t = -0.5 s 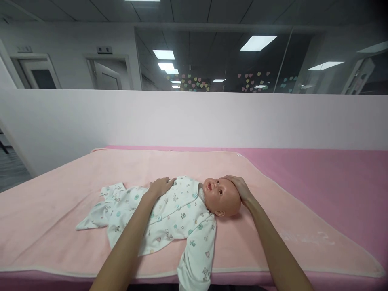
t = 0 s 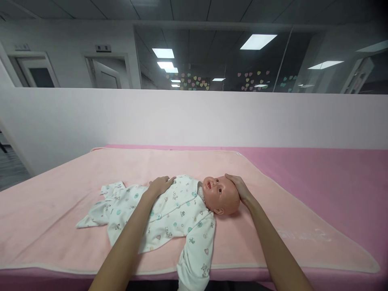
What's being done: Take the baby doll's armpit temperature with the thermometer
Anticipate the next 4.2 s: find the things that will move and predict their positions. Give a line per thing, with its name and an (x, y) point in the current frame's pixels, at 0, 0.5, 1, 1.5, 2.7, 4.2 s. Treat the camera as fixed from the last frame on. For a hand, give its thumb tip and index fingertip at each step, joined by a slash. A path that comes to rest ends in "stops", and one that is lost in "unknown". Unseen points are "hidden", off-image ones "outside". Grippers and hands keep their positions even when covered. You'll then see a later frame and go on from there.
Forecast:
glass thermometer with blue end: hidden hidden hidden hidden (205, 175) (247, 231)
left hand: (175, 178)/(172, 182) (175, 178)/(172, 182) (174, 178)/(172, 180) (194, 199)/(195, 192) (188, 180)/(190, 183) (190, 185)/(187, 185)
right hand: (224, 175)/(221, 180) (224, 174)/(219, 178) (224, 175)/(219, 178) (225, 174)/(219, 178) (223, 177)/(217, 183) (197, 199)/(190, 192)

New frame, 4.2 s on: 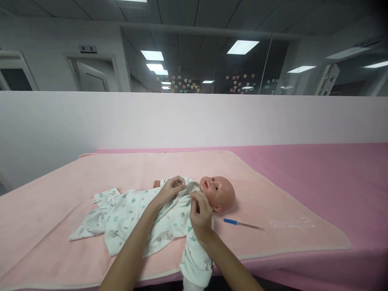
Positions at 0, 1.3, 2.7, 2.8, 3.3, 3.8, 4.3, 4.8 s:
left hand: (188, 186)/(185, 187) (189, 190)/(191, 188) (187, 193)/(193, 192) (187, 193)/(192, 193) (187, 192)/(188, 192) (188, 192)/(189, 187) stops

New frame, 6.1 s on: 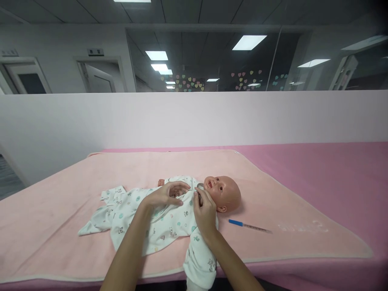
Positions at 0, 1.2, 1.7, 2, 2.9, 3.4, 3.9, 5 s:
white patterned baby onesie: (172, 217) (166, 221) (166, 222) (164, 220) (161, 208) stops
left hand: (184, 205)/(190, 190) (179, 203)/(182, 201) (170, 216)/(180, 204) (158, 209)/(163, 205) (179, 211)/(181, 207) (175, 212)/(181, 206) (177, 213)/(182, 206) (175, 211)/(178, 208)
right hand: (197, 194)/(193, 189) (183, 204)/(178, 204) (183, 205)/(179, 206) stops

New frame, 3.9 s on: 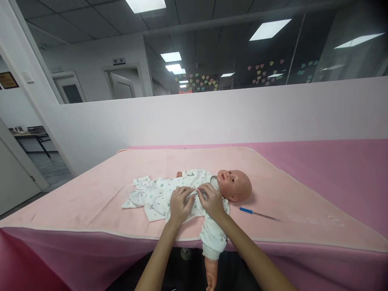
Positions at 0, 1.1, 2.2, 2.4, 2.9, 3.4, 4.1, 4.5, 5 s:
left hand: (194, 195)/(198, 191) (193, 194)/(195, 191) (180, 204)/(182, 198) (183, 205)/(184, 200) (182, 203)/(184, 201) (182, 204)/(183, 200) (182, 204)/(184, 201) (177, 198)/(178, 200) (184, 194)/(186, 193)
right hand: (200, 190)/(197, 192) (200, 190)/(197, 192) (186, 200)/(183, 200) (187, 200)/(184, 201) (187, 199)/(183, 200) (187, 198)/(183, 200) (187, 197)/(182, 199) (190, 193)/(185, 193) (191, 189)/(188, 188)

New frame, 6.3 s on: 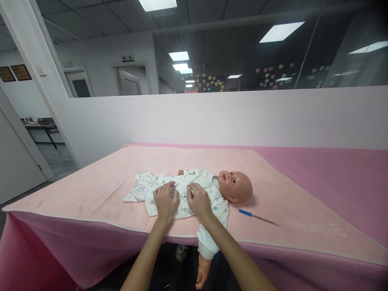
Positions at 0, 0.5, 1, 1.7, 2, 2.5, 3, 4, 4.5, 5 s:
glass thermometer with blue end: (258, 217) (258, 217) (258, 218) (256, 209) (249, 212) (235, 193) (236, 212) (243, 240) (252, 194) (216, 238)
left hand: (175, 190)/(177, 186) (171, 181)/(176, 177) (174, 187)/(178, 186) (174, 186)/(175, 190) stops
right hand: (191, 190)/(186, 188) (200, 177)/(194, 172) (270, 226)/(267, 219) (259, 204)/(257, 201) (249, 203)/(248, 214) (232, 191)/(233, 197) (236, 203)/(224, 218) (233, 221)/(236, 248) (233, 187)/(225, 204) (221, 220)/(223, 235)

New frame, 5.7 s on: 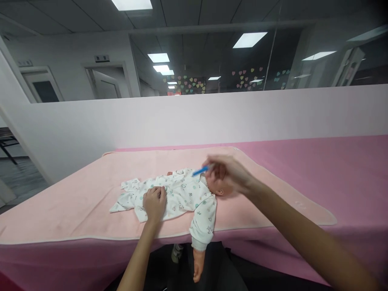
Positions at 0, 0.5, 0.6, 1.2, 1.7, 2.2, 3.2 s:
glass thermometer with blue end: (210, 167) (206, 189) (203, 196) (205, 189) (204, 186) (243, 201) (232, 197)
left hand: (164, 187)/(165, 192) (163, 187)/(166, 192) (163, 187)/(166, 192) (163, 187)/(166, 192) (163, 188)/(165, 193) (163, 187)/(165, 193) (195, 184)/(197, 182)
right hand: (208, 158)/(204, 167) (214, 158)/(213, 183) (205, 166)/(205, 187) (204, 169)/(212, 183) (197, 177)/(200, 197) (244, 205)/(240, 202) (200, 182)/(193, 177)

